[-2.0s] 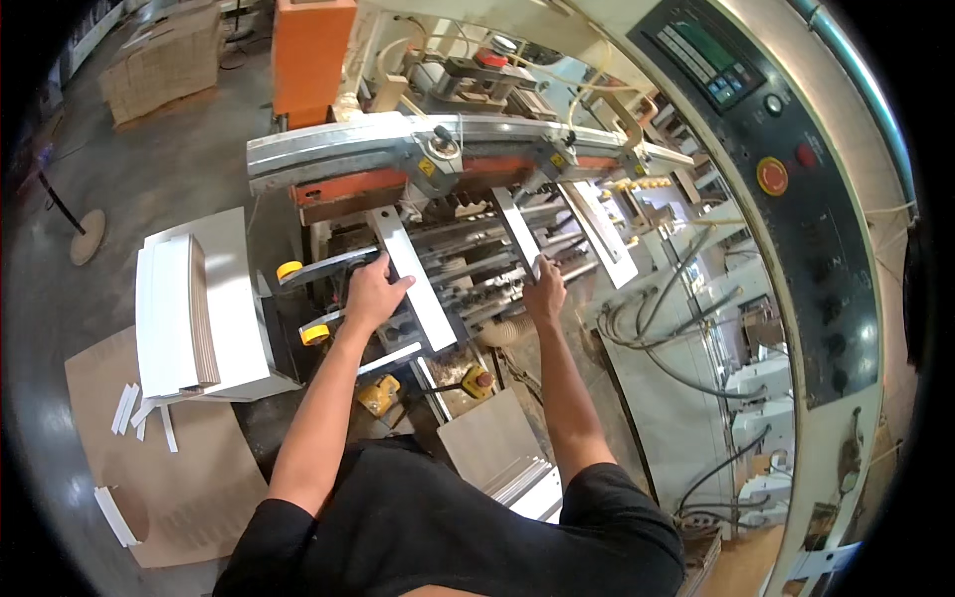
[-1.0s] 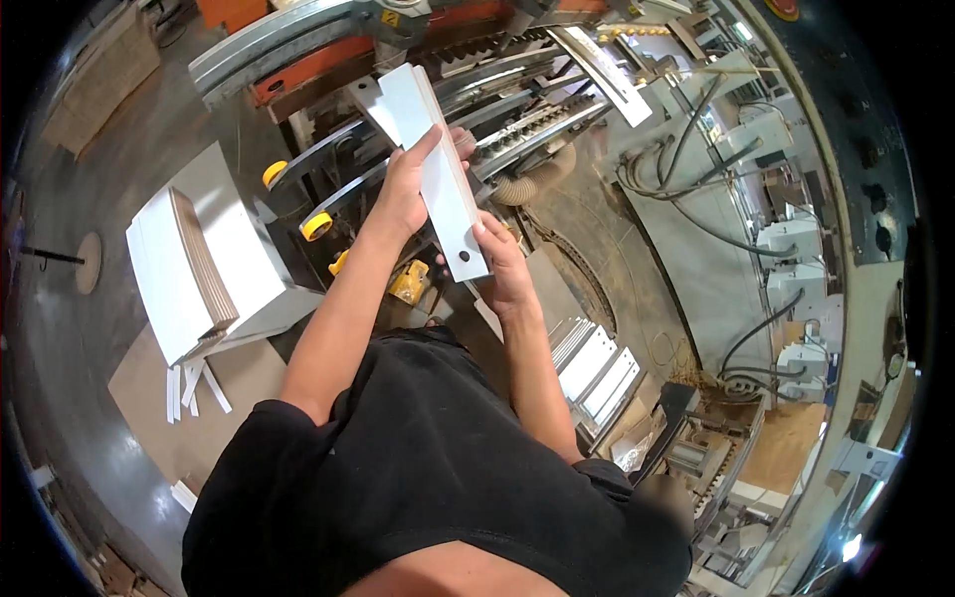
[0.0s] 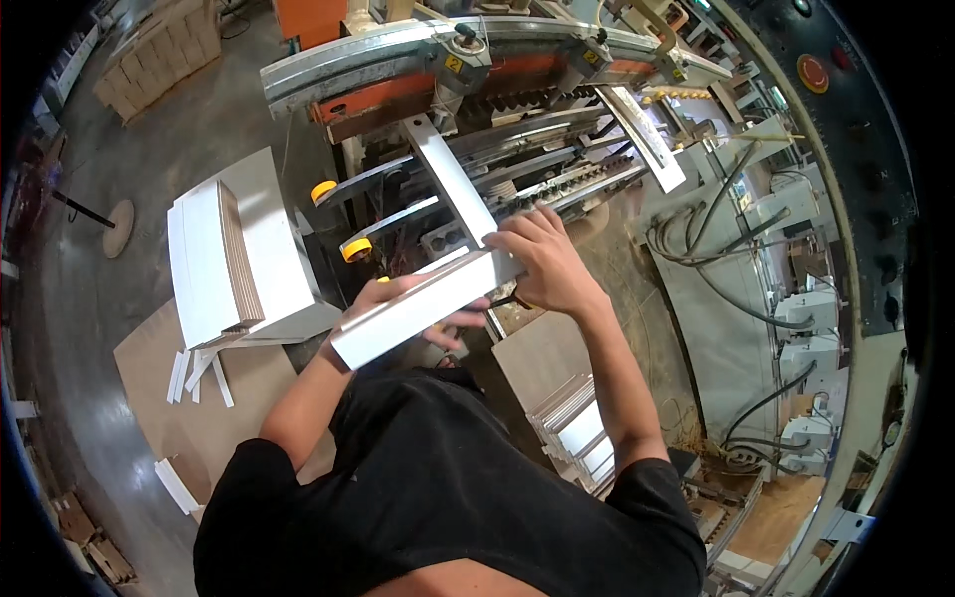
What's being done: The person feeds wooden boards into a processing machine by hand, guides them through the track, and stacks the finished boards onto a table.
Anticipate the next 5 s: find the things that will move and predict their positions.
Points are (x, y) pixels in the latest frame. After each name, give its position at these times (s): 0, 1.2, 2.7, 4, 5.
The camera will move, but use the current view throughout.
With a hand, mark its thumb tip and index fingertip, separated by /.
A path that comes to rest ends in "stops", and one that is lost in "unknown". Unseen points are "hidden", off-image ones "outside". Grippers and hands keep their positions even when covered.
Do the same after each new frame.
bundle of white drilled boards: (425, 306) (441, 248) (478, 288) (487, 279) (486, 278)
left hand: (413, 278)/(469, 272) (442, 241)/(445, 231) (428, 186)/(435, 168) (485, 195)/(464, 162) (455, 158)/(451, 163)
right hand: (527, 273)/(494, 240) (465, 296)/(471, 256) (499, 334)/(505, 269) (483, 317)/(500, 254) (494, 275)/(476, 227)

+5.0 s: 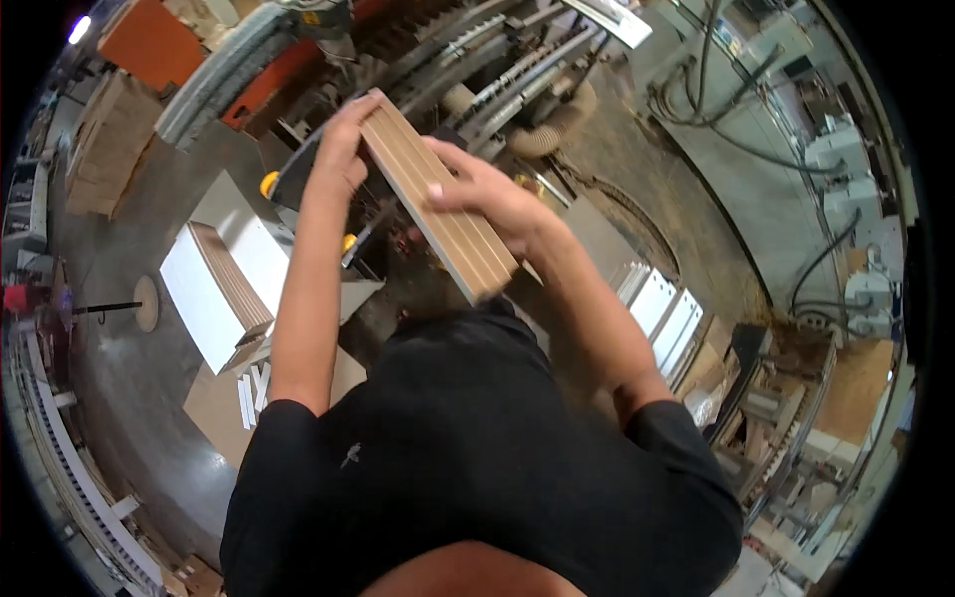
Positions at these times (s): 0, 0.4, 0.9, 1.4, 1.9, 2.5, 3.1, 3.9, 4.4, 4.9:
bundle of white drilled boards: (436, 197) (423, 188) (460, 205) (580, 286) (611, 342) (657, 320) (656, 319) (658, 328) (643, 321) (649, 321)
left hand: (376, 96)/(379, 103) (367, 103)/(385, 116) (411, 108)/(405, 91) (444, 96)/(425, 82) (337, 118)/(315, 102) (293, 129)/(289, 110) (285, 140)/(285, 126) (334, 137)/(323, 116) unknown
right hand: (428, 191)/(411, 152) (426, 125)/(398, 146) (452, 261)/(453, 180) (546, 317)/(585, 278) (589, 353)/(613, 342) (638, 336)/(659, 324) (642, 330)/(643, 328) (583, 371)/(589, 367) (639, 330)/(640, 325) (607, 350)/(611, 343)

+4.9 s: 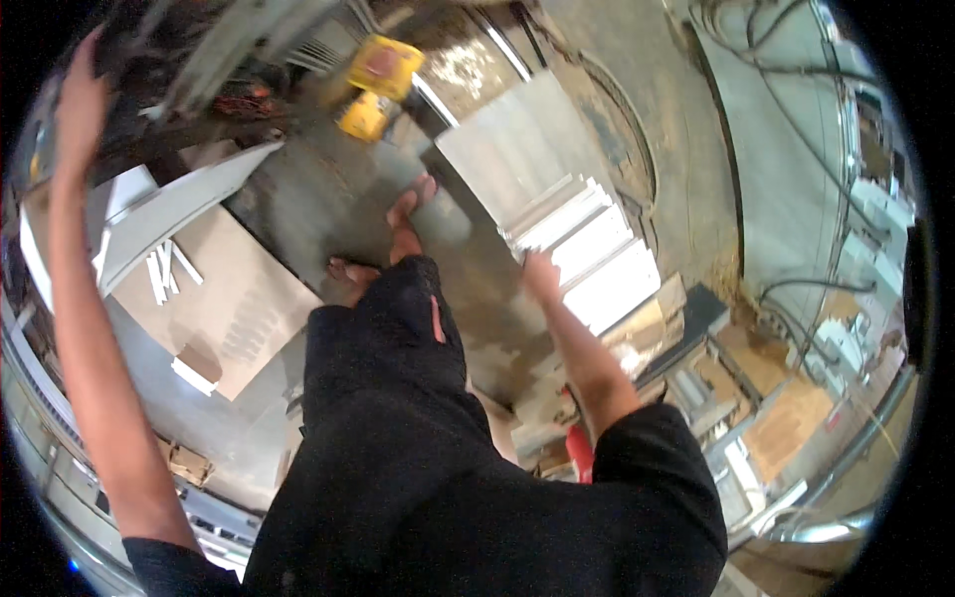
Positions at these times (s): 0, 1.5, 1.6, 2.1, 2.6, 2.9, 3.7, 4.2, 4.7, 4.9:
right hand: (517, 270)/(525, 260) (391, 287)/(396, 272) (390, 287)/(394, 271) (393, 283)/(398, 267) (402, 288)/(410, 271) (411, 287)/(419, 271) (406, 405)/(406, 390) (277, 173)/(276, 135) (130, 291)/(125, 263) (95, 249)/(117, 234)

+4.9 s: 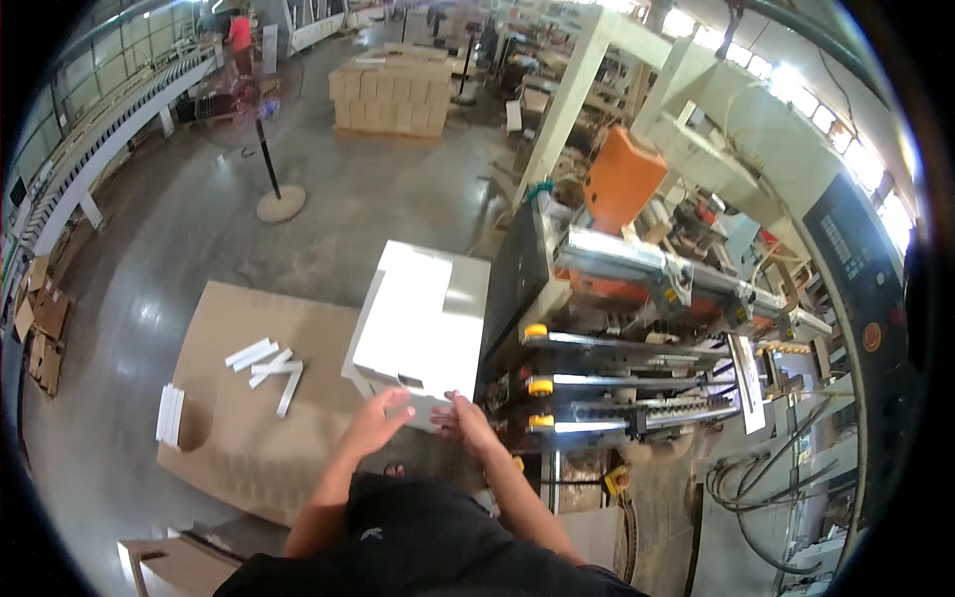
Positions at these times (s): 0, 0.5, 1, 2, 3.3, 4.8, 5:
small stack of white narrow boards: (424, 316) (424, 316) (438, 313) (443, 320) (453, 325) (599, 373) (598, 384)
white narrow board: hidden hidden hidden hidden (460, 315) (601, 370) (599, 378)
left hand: (411, 412)/(407, 397) (376, 397)/(376, 386) (377, 412)/(379, 401) (369, 418)/(371, 406) (367, 421)/(367, 409) (450, 427)/(451, 413) (488, 442)/(489, 427)
right hand: (456, 392)/(444, 396) (455, 366)/(435, 390) (479, 363)/(459, 378) (439, 389)/(466, 370) (459, 360)/(472, 319) (579, 413)/(603, 389) (593, 418)/(606, 393)

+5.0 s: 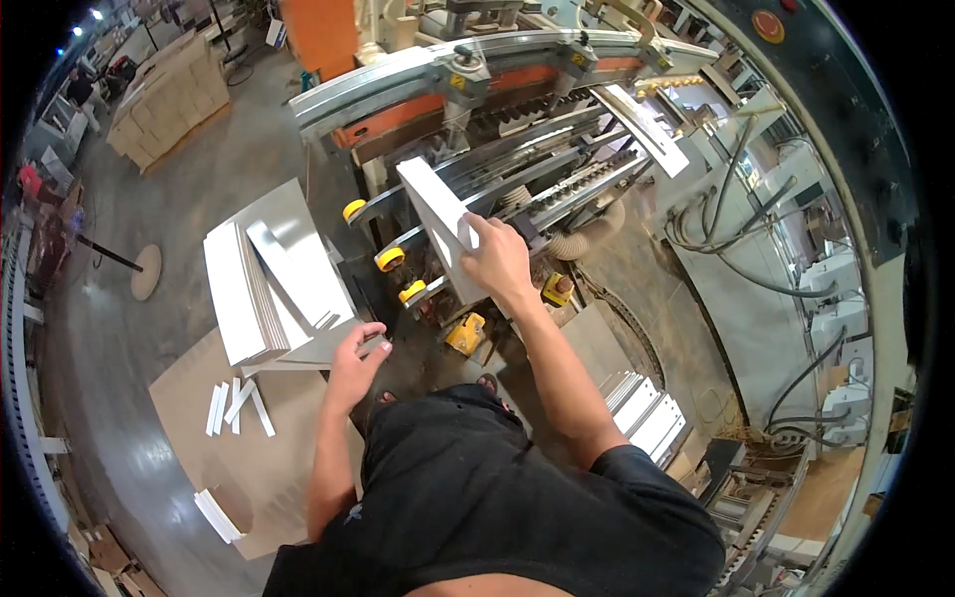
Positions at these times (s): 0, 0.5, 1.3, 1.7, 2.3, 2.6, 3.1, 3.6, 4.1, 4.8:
small stack of white narrow boards: (445, 221) (445, 230) (445, 230) (445, 230) (474, 202) stops
white narrow board: (449, 212) (548, 168) (566, 147) (564, 145) (557, 137) stops
left hand: (386, 346)/(382, 329) (404, 348)/(397, 336) (396, 325)/(399, 325) (418, 252)/(401, 248) (465, 197)/(439, 204) (458, 186)/(434, 191) (459, 184)/(434, 186) (459, 177)/(434, 179) stops
right hand: (472, 255)/(468, 221) (557, 203)/(557, 182) (555, 152)/(554, 134) (550, 146)/(547, 126) (553, 141)/(549, 128) (554, 143)/(549, 128) (554, 143)/(551, 127) (546, 133)/(550, 120) stops

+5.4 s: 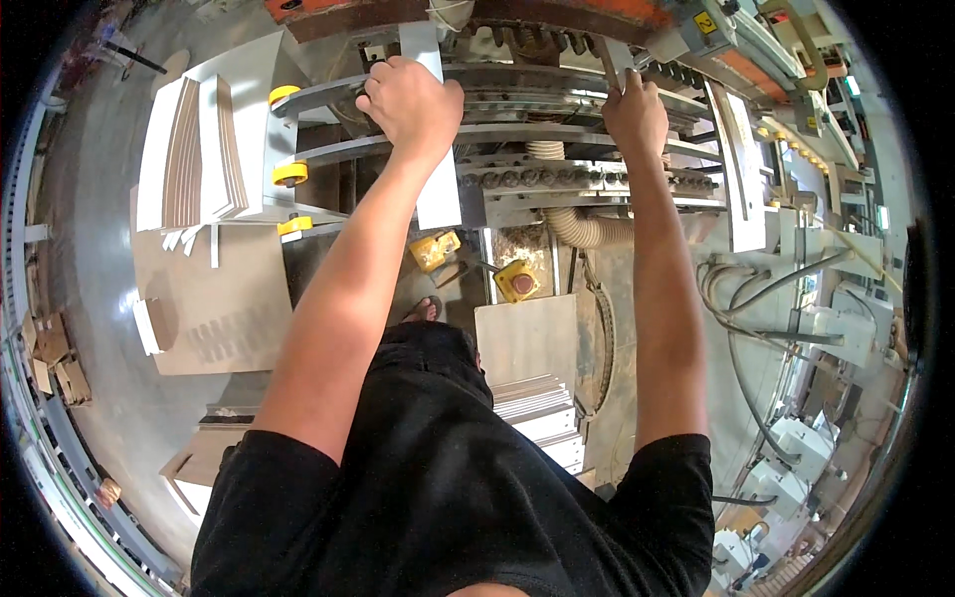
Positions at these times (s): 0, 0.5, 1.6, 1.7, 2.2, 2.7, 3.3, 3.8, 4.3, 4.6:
small stack of white narrow boards: (431, 127) (435, 124) (432, 127) (431, 129) (428, 127) (436, 129) (447, 129) (452, 130) (451, 124) (459, 128)
white narrow board: (627, 94) (630, 95) (628, 100) (628, 101) (626, 98) (632, 102) (645, 107) stops
left hand: (440, 87)/(407, 77) (465, 99)/(423, 101) (440, 93)/(411, 92) (442, 93)/(411, 93) (439, 92)/(409, 93) (449, 87)/(412, 91) (444, 80)/(414, 89) (452, 82)/(424, 84) (452, 80)/(419, 74) (462, 85)/(433, 82)

